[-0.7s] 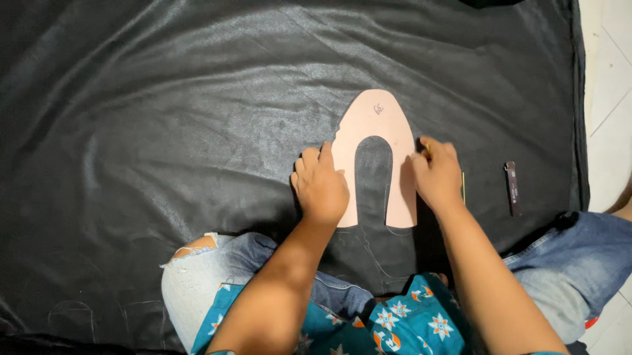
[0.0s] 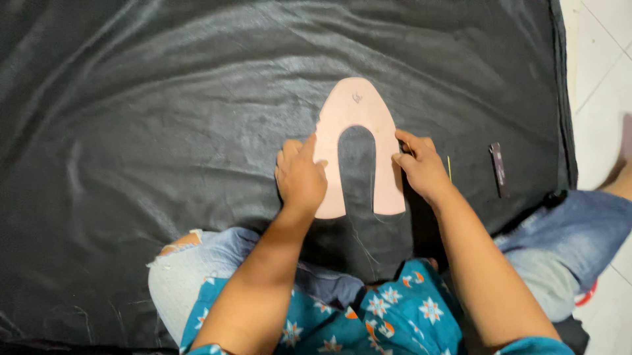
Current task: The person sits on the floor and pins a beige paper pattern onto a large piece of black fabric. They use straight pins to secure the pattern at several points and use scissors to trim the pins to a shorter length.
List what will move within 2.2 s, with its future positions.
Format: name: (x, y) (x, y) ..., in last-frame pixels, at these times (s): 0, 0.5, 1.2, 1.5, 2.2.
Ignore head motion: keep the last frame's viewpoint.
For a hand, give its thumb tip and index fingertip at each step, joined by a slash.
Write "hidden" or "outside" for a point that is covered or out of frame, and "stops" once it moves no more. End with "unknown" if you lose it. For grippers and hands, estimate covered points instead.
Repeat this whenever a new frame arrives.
beige U-shaped paper pattern: (355, 111) (364, 118) (370, 122) stops
small gold marking pen: (406, 148) (435, 212) (419, 207) stops
left hand: (325, 166)/(314, 137) (334, 191)/(328, 158) (330, 203)/(317, 188) stops
right hand: (397, 156)/(398, 135) (421, 212)/(421, 200) (405, 219)/(411, 193) stops

